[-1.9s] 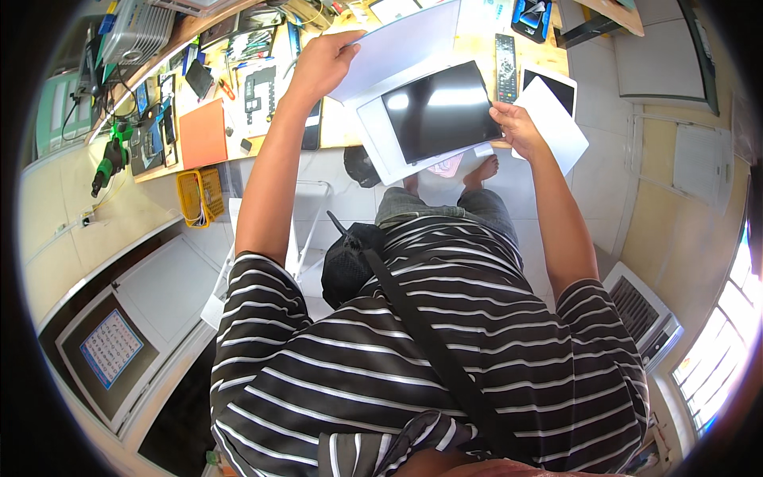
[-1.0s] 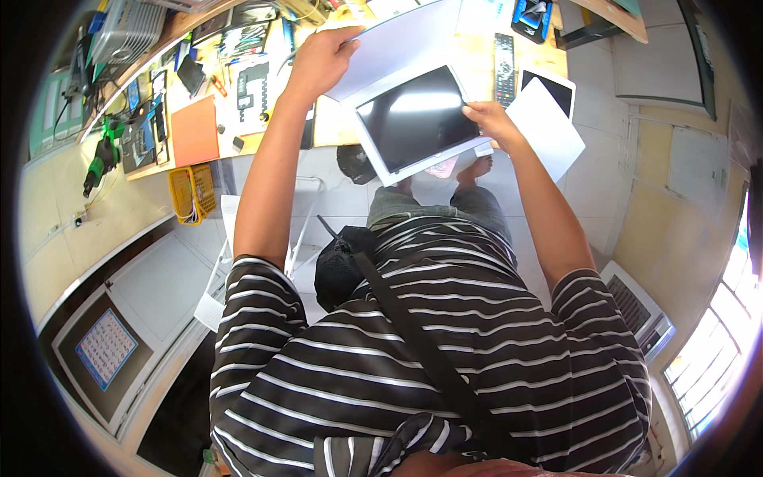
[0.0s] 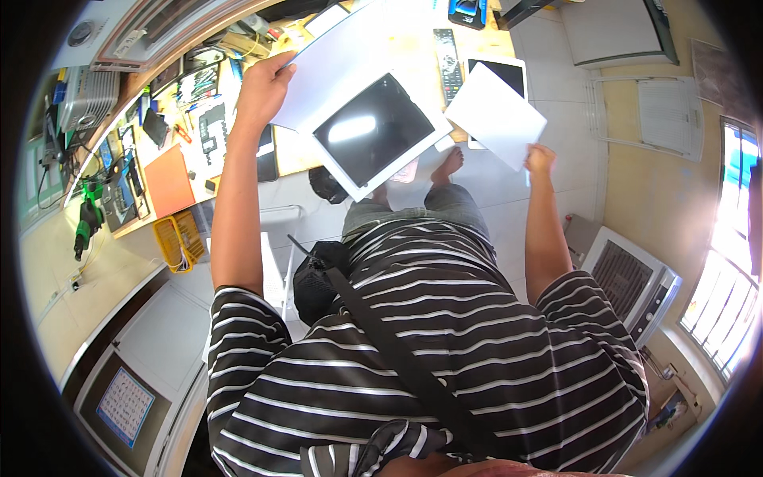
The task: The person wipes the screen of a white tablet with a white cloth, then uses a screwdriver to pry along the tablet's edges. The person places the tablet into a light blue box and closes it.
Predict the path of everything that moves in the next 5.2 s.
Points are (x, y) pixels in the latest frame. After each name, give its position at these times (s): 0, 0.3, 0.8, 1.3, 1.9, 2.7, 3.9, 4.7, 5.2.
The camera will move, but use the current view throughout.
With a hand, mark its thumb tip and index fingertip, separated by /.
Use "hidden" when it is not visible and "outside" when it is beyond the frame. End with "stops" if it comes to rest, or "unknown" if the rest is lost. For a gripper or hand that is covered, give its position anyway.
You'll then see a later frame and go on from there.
light blue flat box: (374, 123) (371, 125) (368, 125) (378, 134) (390, 138) (386, 137) (415, 134) (395, 125) (395, 119)
white protective sheet: (496, 116) (521, 104) (378, 132) (381, 141) hidden hidden hidden hidden hidden
left hand: (292, 67)/(289, 55) (292, 68)/(291, 56) (315, 81)/(318, 66) (345, 123)/(350, 101) (394, 168)/(416, 129) (367, 126)/(342, 90) (384, 127)/(387, 119) (365, 122)/(363, 116) (367, 118)/(365, 112)
right hand: (528, 143)/(536, 143) (563, 120)/(561, 116) (433, 101)/(431, 97) (431, 100)/(435, 92) (444, 140)/(443, 142) (425, 134)/(428, 146) (459, 95)/(466, 85) (444, 79)/(461, 73) (449, 69)/(458, 72)

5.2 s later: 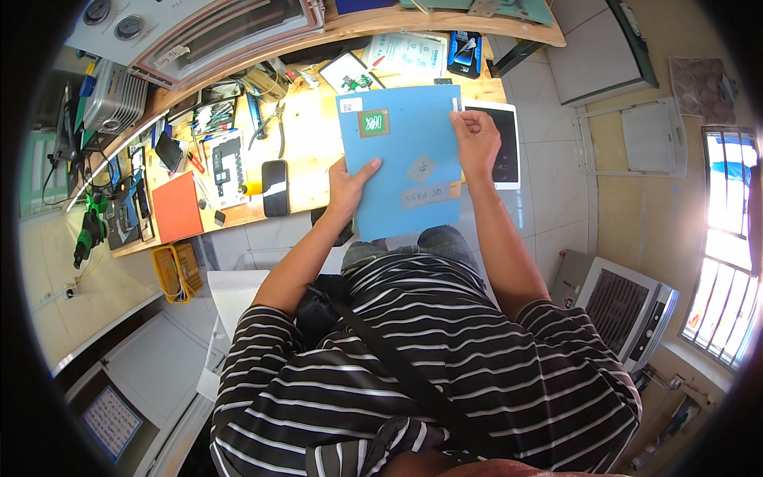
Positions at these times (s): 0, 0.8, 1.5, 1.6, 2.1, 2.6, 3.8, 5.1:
light blue flat box: (402, 162) (411, 165) (429, 189) (423, 190) (428, 202) (431, 208) (418, 180) (403, 177)
white tablet: (503, 145) (503, 145) (503, 145) (503, 145) (503, 145) (503, 145) (503, 145) (523, 149)
left hand: (378, 160)/(375, 155) (376, 161)/(377, 159) (412, 166)/(411, 139) (413, 159)/(412, 139) (414, 150)/(416, 138) (420, 166)/(421, 149) (363, 147)/(354, 160) (372, 167)/(382, 162)
right hand: (451, 115)/(458, 119) (495, 105)/(481, 103) (437, 168)/(433, 144) (431, 161)/(426, 134) (429, 150)/(424, 136) (441, 133)/(446, 119) (462, 143)/(455, 153) (488, 175)/(491, 174)

